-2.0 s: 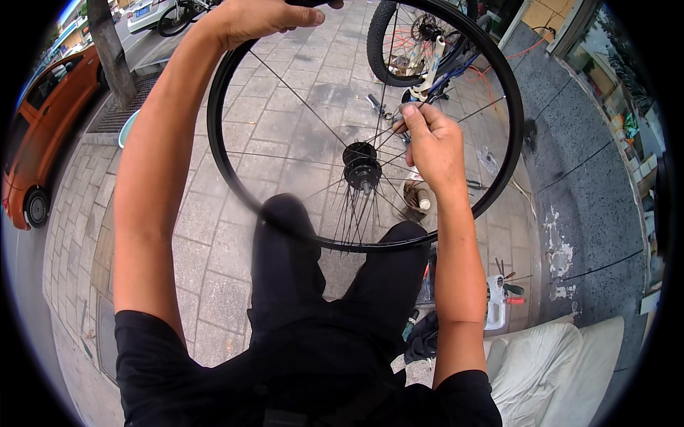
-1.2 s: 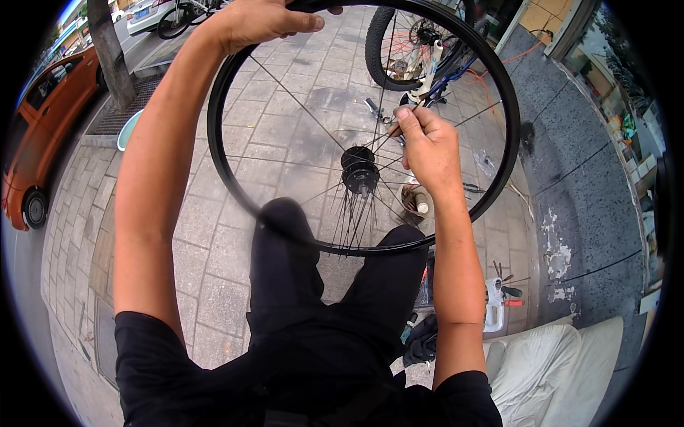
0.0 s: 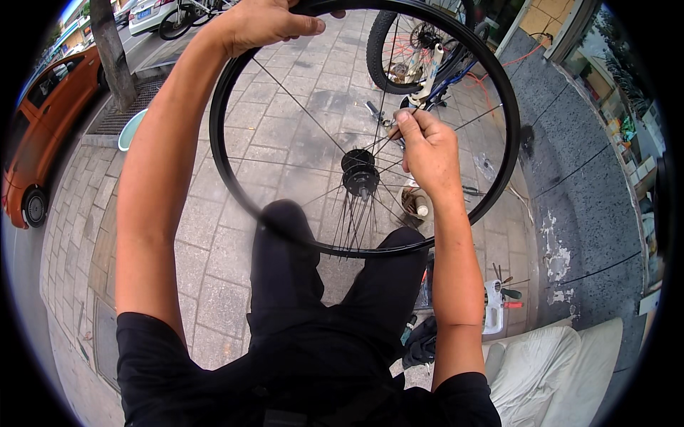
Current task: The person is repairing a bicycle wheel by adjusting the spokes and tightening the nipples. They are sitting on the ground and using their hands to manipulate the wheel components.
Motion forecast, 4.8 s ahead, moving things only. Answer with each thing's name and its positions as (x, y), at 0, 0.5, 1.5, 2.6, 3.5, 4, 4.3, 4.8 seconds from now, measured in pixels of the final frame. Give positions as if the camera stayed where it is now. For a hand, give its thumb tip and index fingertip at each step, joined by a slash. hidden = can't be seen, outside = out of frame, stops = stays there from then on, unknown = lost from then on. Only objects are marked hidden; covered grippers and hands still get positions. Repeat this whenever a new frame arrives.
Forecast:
left hand: (325, 31)/outside (325, 31)/outside (321, 30)/outside (324, 32)/outside (322, 31)/outside (328, 27)/outside outside/(349, 6) outside/(351, 7)
right hand: (404, 115)/(396, 125) (403, 114)/(396, 124) (397, 110)/(392, 121) (398, 112)/(391, 122) (399, 111)/(392, 122) (396, 108)/(391, 119) (363, 112)/(368, 116) (335, 124)/(342, 121)

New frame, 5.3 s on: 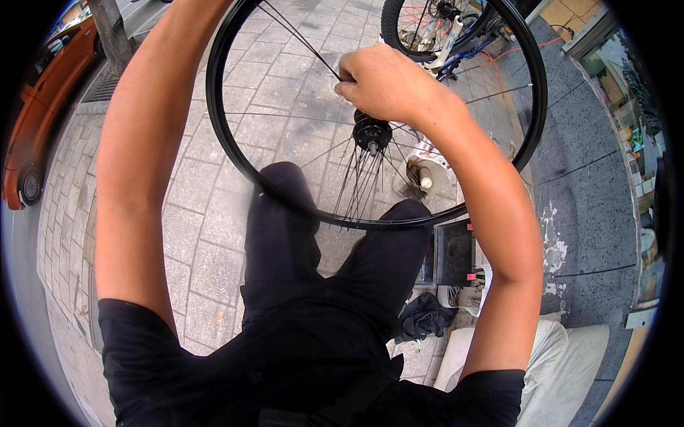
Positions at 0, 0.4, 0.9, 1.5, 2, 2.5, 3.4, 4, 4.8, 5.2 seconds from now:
left hand: outside outside outside outside (345, 9)/outside (357, 9)/outside (372, 9)/outside (368, 2)/outside (373, 10)/outside (371, 9)/outside
right hand: (345, 86)/(357, 82) (339, 94)/(352, 87) (363, 81)/(374, 81) (363, 81)/(373, 82) (371, 83)/(379, 86) (396, 114)/(409, 124) (357, 176)/(370, 180) (352, 167)/(358, 169) (345, 177)/(345, 170) (340, 162)/(362, 156)

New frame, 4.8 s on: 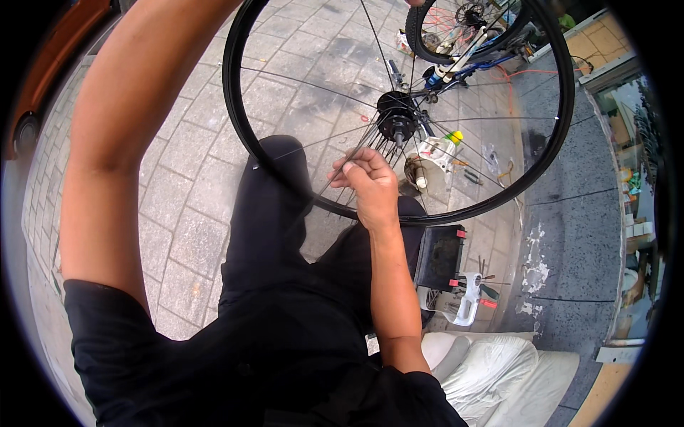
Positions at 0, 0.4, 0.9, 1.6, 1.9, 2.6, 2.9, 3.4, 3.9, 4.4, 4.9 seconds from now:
left hand: outside outside outside outside outside outside outside outside outside (409, 5)/outside outside
right hand: (349, 162)/(350, 154) (347, 145)/(370, 143) (361, 148)/(372, 153) (341, 143)/(340, 141) (337, 129)/(342, 115) (456, 122)/(443, 129) (447, 91)/(439, 95) (410, 64)/(409, 65) (393, 71)/(395, 74) (401, 61)/(404, 64) (412, 61)/(417, 65)

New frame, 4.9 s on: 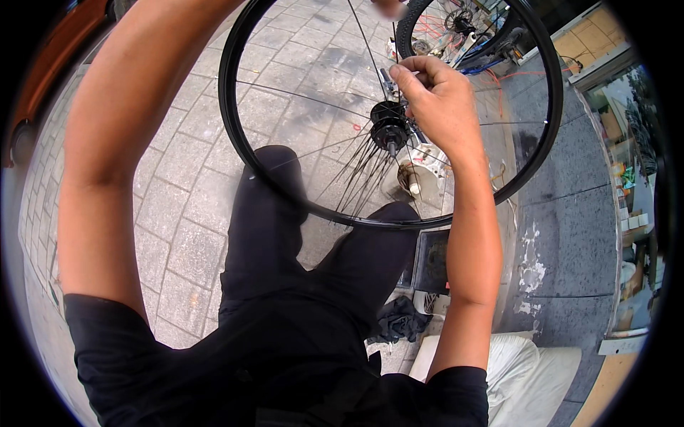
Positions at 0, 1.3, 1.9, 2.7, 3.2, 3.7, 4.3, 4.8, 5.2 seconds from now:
left hand: (393, 12)/outside (397, 15)/outside (399, 15)/outside (462, 1)/outside outside (474, 4)/outside outside outside outside
right hand: (400, 71)/(405, 75) (353, 178)/(358, 177) (355, 110)/(354, 94) (451, 144)/(451, 151) (355, 179)/(362, 184) (316, 159)/(316, 170) (389, 80)/(385, 78) (406, 134)/(400, 109) (403, 165)/(392, 132)

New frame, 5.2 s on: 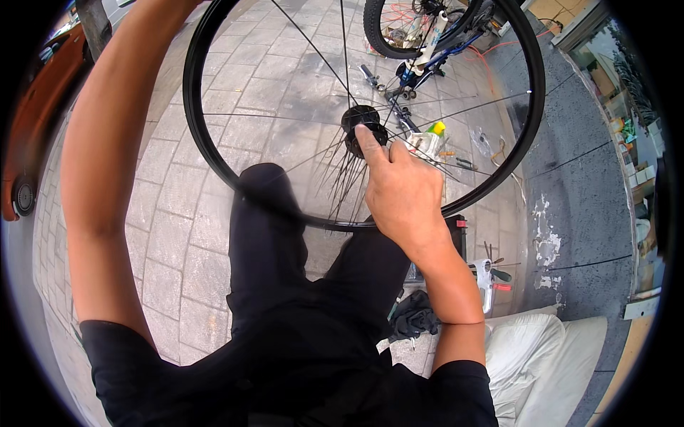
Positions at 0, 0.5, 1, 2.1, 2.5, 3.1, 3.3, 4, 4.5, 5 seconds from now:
black spoked bicycle wheel without tire: (363, 130) (368, 128) (377, 121) (374, 130) (394, 131) (390, 133) (389, 136) (397, 145) (385, 148) (380, 141)
right hand: (382, 165)/(364, 132) (388, 164)/(379, 128) (364, 100)/(363, 91) (383, 76)/(378, 89) (414, 81)/(437, 79) (464, 61)/(450, 56) (474, 69)/(461, 65) (467, 62)/(455, 54) (455, 65)/(445, 61) (445, 62)/(435, 57)

